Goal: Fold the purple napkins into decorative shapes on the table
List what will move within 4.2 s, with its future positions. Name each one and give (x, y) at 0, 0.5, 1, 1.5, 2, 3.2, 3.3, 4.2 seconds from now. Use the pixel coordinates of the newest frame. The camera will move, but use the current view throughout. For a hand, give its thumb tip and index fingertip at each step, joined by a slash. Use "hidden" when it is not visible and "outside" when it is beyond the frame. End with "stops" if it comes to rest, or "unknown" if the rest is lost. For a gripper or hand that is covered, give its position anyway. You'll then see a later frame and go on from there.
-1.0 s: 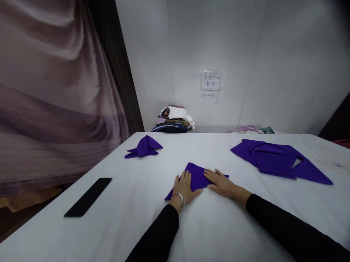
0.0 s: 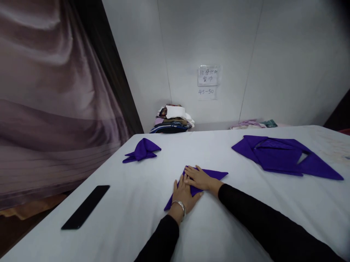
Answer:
purple triangular cloth napkin: (192, 183) (193, 181) (193, 180) (192, 181) (190, 184) (203, 205) (205, 197) (203, 190)
left hand: (201, 192)/(190, 176) (199, 192)/(189, 176) (199, 191)/(189, 176) (192, 196)/(182, 179) (171, 211)/(178, 199) (199, 196)/(200, 192) (197, 195)/(198, 189) (191, 191)/(188, 182)
right hand: (185, 181)/(183, 170) (197, 189)/(193, 174) (203, 189)/(198, 172) (187, 190)/(184, 176) (188, 193)/(184, 179) (212, 224)/(206, 222) (212, 206)/(206, 201) (206, 174)/(204, 173)

